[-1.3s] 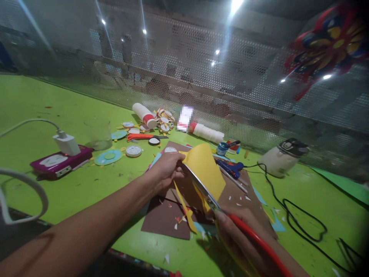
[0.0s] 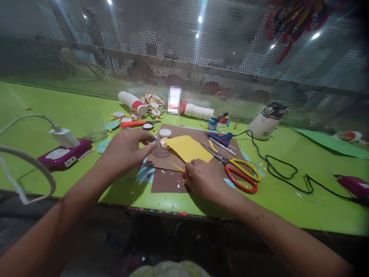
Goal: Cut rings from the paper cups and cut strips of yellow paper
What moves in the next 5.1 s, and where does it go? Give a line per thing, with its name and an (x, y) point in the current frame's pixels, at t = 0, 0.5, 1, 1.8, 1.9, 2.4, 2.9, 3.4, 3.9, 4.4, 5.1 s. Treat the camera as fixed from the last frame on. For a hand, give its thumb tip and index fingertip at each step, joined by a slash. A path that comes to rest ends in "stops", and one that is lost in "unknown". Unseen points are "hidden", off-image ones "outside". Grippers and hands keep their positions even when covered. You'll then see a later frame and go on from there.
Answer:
scissors with red and yellow handles: (228, 163) (228, 163) (229, 162) (234, 147) stops
narrow yellow paper strip: (179, 169) (204, 173) (210, 162) (207, 158) (205, 157) (203, 152) (200, 149) (202, 165) (207, 158) (212, 154) (209, 158)
left hand: (160, 145)/(158, 144) (196, 156)/(194, 162) (211, 144)/(208, 153) (203, 140)/(206, 145) (203, 139)/(205, 144) (201, 136)/(203, 142) (200, 144)/(193, 141) (205, 160)/(201, 167) (205, 156)/(199, 165) (204, 160)/(197, 166) (206, 152)/(204, 161)
right hand: (185, 175)/(189, 177) (201, 165)/(201, 171) (232, 157)/(229, 161) (208, 148)/(201, 163) (207, 149)/(201, 162) (204, 156)/(194, 154) (208, 151)/(205, 146) (210, 161)/(201, 148) (220, 145)/(216, 140) (226, 140)/(223, 135) (222, 143)/(219, 138)

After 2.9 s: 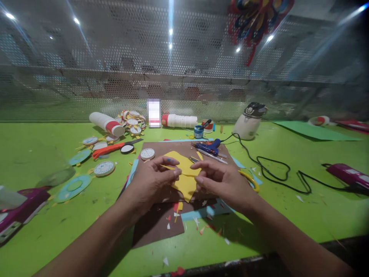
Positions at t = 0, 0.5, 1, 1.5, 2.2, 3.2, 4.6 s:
narrow yellow paper strip: (186, 174) (190, 193) (192, 184) (195, 177) (194, 178) (191, 185) (191, 192)
left hand: (184, 171)/(177, 166) (194, 189)/(192, 197) (192, 186)/(187, 197) (192, 192)/(186, 200) (193, 181)/(193, 192) (198, 188)/(205, 192) (196, 180)/(189, 185)
right hand: (195, 178)/(192, 170) (200, 189)/(187, 173) (208, 168)/(203, 160) (213, 159)/(209, 153) (210, 164)/(205, 157) (206, 179)/(206, 182) (192, 177)/(198, 180)

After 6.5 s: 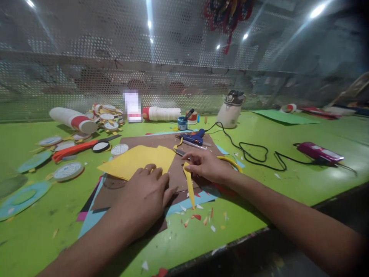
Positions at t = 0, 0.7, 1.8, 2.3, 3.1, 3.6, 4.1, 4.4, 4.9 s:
narrow yellow paper strip: (190, 185) (184, 198) stops
black marker with blue tip: (190, 113) (190, 113) hidden (188, 111) (206, 105) (195, 155) (194, 160) stops
left hand: (176, 186)/(168, 187) (172, 198)/(179, 195) unknown
right hand: (183, 167)/(181, 163) (189, 158)/(183, 152) unknown

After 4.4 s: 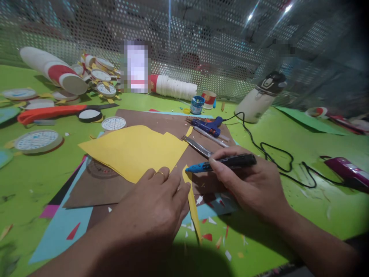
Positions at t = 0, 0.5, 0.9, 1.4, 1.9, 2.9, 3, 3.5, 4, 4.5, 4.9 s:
black marker with blue tip: (221, 164) (217, 164) (213, 163) (214, 167) (224, 162) (219, 160) (219, 160) (217, 160) (216, 166) (253, 159) (226, 164)
right hand: (212, 163)/(213, 165) (210, 164)/(210, 165) (206, 163)/(206, 167) (206, 168)/(204, 167) (216, 158)/(215, 163) (210, 156)/(212, 163) (210, 157)/(212, 163) (208, 158)/(211, 163) (202, 165)/(208, 171) (232, 152)/(233, 160) (214, 160)/(216, 168)

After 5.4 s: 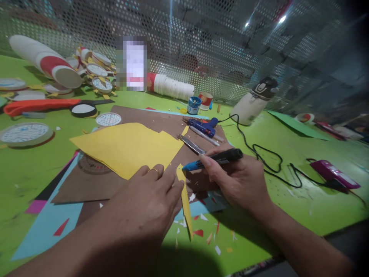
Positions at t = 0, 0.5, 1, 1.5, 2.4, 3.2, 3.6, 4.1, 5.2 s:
black marker with blue tip: (212, 160) (209, 159) (208, 156) (219, 155) (219, 160) (214, 159) (222, 159) (213, 163) (208, 162)
left hand: (178, 198)/(176, 193) (178, 197)/(175, 193) (179, 198)/(176, 192) (178, 199)/(176, 192) (174, 205)/(177, 201) (176, 202)/(175, 198) (177, 201)/(176, 195) (175, 202)/(176, 194) (175, 204)/(177, 193)
right hand: (203, 159)/(207, 171) (201, 161)/(200, 164) (198, 156)/(201, 165) (207, 152)/(210, 163) (209, 157)/(208, 157) (205, 157)/(208, 170) (213, 156)/(212, 157) (200, 163)/(199, 166) (196, 163)/(196, 165)

